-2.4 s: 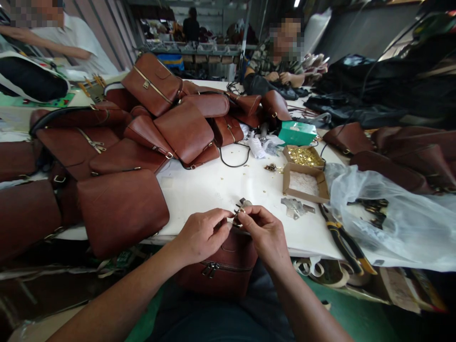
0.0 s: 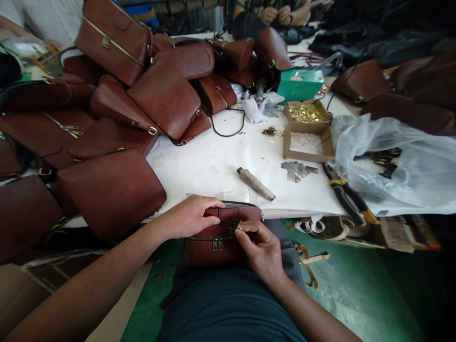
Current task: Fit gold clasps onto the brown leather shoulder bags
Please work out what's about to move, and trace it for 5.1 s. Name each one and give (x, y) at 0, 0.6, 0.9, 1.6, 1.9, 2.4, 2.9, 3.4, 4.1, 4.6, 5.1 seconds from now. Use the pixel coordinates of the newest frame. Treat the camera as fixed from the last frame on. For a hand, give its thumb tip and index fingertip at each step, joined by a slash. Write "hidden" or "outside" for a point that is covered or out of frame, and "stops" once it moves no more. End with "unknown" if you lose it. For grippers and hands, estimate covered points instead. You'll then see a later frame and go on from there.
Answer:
brown leather shoulder bag: (219, 240) (218, 241) (217, 241) (219, 241) (219, 244) (217, 246) (221, 245) (220, 246) (215, 256) (214, 279) (203, 283)
gold clasp: (237, 227) (234, 226) (232, 226) (231, 225) (230, 227) (227, 227) (230, 227) (229, 222) (222, 235) (217, 236) (210, 226)
left hand: (217, 219)/(226, 210) (219, 222)/(228, 218) (216, 222)/(226, 216) (217, 223)/(226, 216) (218, 228)/(231, 220) (217, 229)/(223, 227) (222, 227)/(227, 225) (223, 224)/(228, 226) (218, 236)/(223, 232) (215, 236)/(220, 234) (212, 228)/(213, 225)
right hand: (239, 229)/(239, 233) (235, 226)/(236, 231) (234, 227)/(235, 232) (233, 227)/(234, 231) (232, 228)/(233, 233) (230, 227)/(233, 232) (232, 225)/(236, 228) (230, 222)/(234, 228) (227, 232)/(222, 226) (218, 225)/(218, 227) (216, 228)/(214, 230)

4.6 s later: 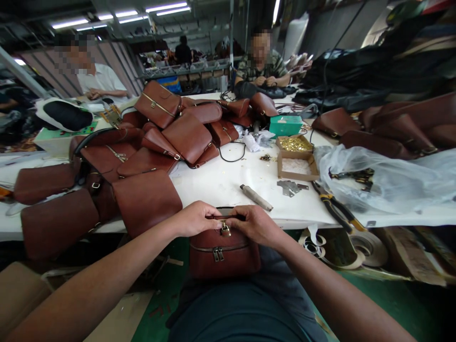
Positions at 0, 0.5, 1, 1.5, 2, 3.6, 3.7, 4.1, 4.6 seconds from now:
brown leather shoulder bag: (224, 250) (215, 251) (213, 248) (216, 249) (193, 224) (214, 226) (215, 221) (214, 223) (211, 227)
gold clasp: (225, 228) (220, 221) (218, 220) (219, 219) hidden hidden hidden hidden hidden
small metal backing plate: hidden hidden hidden hidden hidden hidden (280, 181) (268, 188) (249, 199)
left hand: (224, 227)/(227, 228) (222, 222)/(222, 223) (216, 225)/(225, 221) (220, 223)/(231, 218) (214, 236)/(217, 227) (229, 243)/(239, 228) (231, 245)/(237, 230) unknown
right hand: (226, 219)/(226, 222) (225, 221)/(223, 223) (222, 218)/(222, 225) (225, 216)/(226, 225) (224, 222)/(223, 224) (280, 191)/(279, 190) (281, 183)/(281, 183) unknown

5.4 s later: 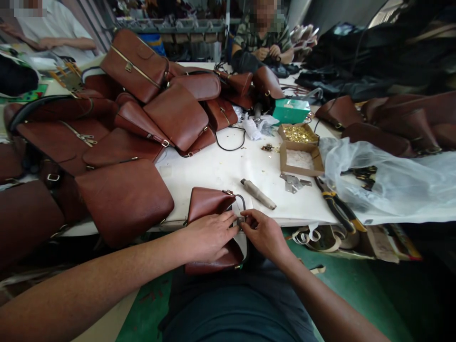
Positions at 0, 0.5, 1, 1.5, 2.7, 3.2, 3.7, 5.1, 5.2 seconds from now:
brown leather shoulder bag: (214, 230) (214, 230) (214, 229) (215, 229) hidden (213, 226) (212, 231) (261, 251) (260, 251)
gray cylindrical hand tool: (259, 194) (259, 194) (259, 194) (254, 189) (245, 219) (241, 217) (258, 279) (242, 216) (242, 216)
right hand: (243, 223)/(240, 216) (244, 222)/(240, 221) (244, 221)/(240, 217) (248, 191)/(251, 180) (244, 199)/(252, 217) (242, 202)/(247, 221) (239, 246)/(238, 251) (248, 191)/(245, 203) (249, 186)/(245, 198)

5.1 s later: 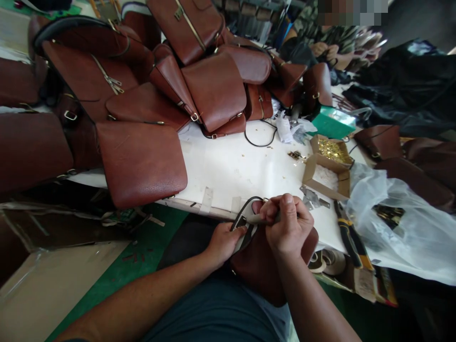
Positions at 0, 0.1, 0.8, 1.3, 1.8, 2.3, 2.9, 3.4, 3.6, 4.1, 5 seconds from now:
brown leather shoulder bag: (267, 258) (266, 258) (270, 260) (271, 261) (272, 269) (261, 265) (309, 262) (340, 240) (303, 269) (288, 296) (276, 285)
gray cylindrical hand tool: (261, 219) (260, 218) (258, 217) (261, 221) (273, 198) (282, 183) stops
small metal backing plate: hidden hidden (243, 229) (242, 227) (250, 230) hidden hidden (364, 211) (315, 237) (287, 268) (282, 246)
brown leather shoulder bag: (142, 161) (142, 161) (142, 161) (142, 161) (142, 161) (141, 194) (135, 180) (168, 185) (185, 187) (182, 184) (182, 184)
left hand: (248, 227)/(242, 238) (248, 227)/(242, 238) (261, 239)/(252, 234) (259, 239)/(250, 236) (263, 246)/(256, 236) (184, 198)/(172, 173) (162, 209)/(175, 188) unknown
right hand: (285, 197)/(274, 207) (287, 192)/(274, 202) (278, 203)/(265, 216) (274, 212)/(261, 223) (264, 172)/(259, 181) (259, 220)/(266, 202) (369, 249)/(361, 245) (404, 269)/(387, 265) (374, 277)/(358, 275) (346, 302)/(318, 286) (331, 258)/(320, 259)

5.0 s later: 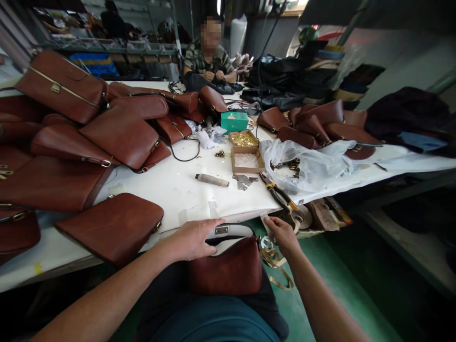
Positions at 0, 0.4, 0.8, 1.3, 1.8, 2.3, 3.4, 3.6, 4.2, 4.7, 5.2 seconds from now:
brown leather shoulder bag: (227, 264) (226, 265) (225, 266) (225, 268) (225, 267) (222, 269) (228, 269) (228, 269) (227, 268) (241, 245) (368, 92)
small metal backing plate: (222, 230) (220, 233) (215, 237) (224, 235) (228, 234) hidden hidden hidden hidden hidden hidden
brown leather shoulder bag: (114, 228) (114, 228) (114, 228) (114, 228) (114, 228) (114, 228) (114, 228) (114, 228) (114, 228) (114, 228) (113, 216)
small strip of tape: (266, 225) (228, 226) (220, 231) (226, 237) (234, 245) (244, 255) (268, 225) (267, 224) hidden hidden hidden
left hand: (213, 248)/(226, 220) (215, 253)/(226, 226) (215, 253)/(222, 227) (222, 241)/(223, 235) (229, 239)/(226, 238) (227, 240)/(223, 242) (232, 242)/(230, 245) stops
right hand: (264, 217)/(264, 221) (233, 228)/(233, 233) (223, 235)/(227, 240) (229, 238)/(234, 241) (235, 238)/(238, 243) (248, 250)/(248, 257) (267, 212)/(264, 217) (266, 211)/(264, 216) (270, 215)/(271, 219) (264, 267)/(254, 259) (394, 88)/(369, 98)

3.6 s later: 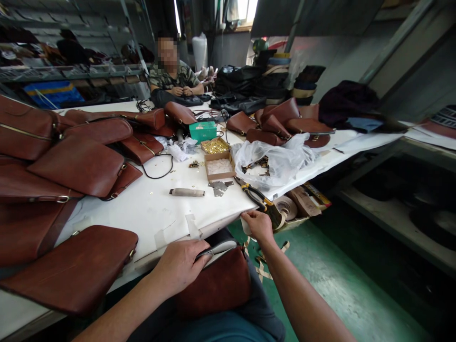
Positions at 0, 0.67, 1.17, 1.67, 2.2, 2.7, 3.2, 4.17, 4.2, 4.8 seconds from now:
brown leather shoulder bag: (214, 281) (214, 280) (223, 253) (302, 92) (284, 116) stops
brown leather shoulder bag: (75, 268) (75, 268) (75, 268) (70, 257) (87, 266) (47, 248) (111, 241) (99, 234) stops
gold clasp: hidden hidden hidden hidden hidden hidden hidden (183, 168) (181, 167) (161, 221)
right hand: (242, 213)/(242, 218) (246, 216)/(249, 218) (233, 273)/(227, 266) (307, 90)/(295, 99) (110, 243)/(124, 225) outside/(24, 238) (150, 204)/(153, 202) (184, 166)/(184, 162) (182, 166)/(183, 162) (157, 232)/(163, 213)

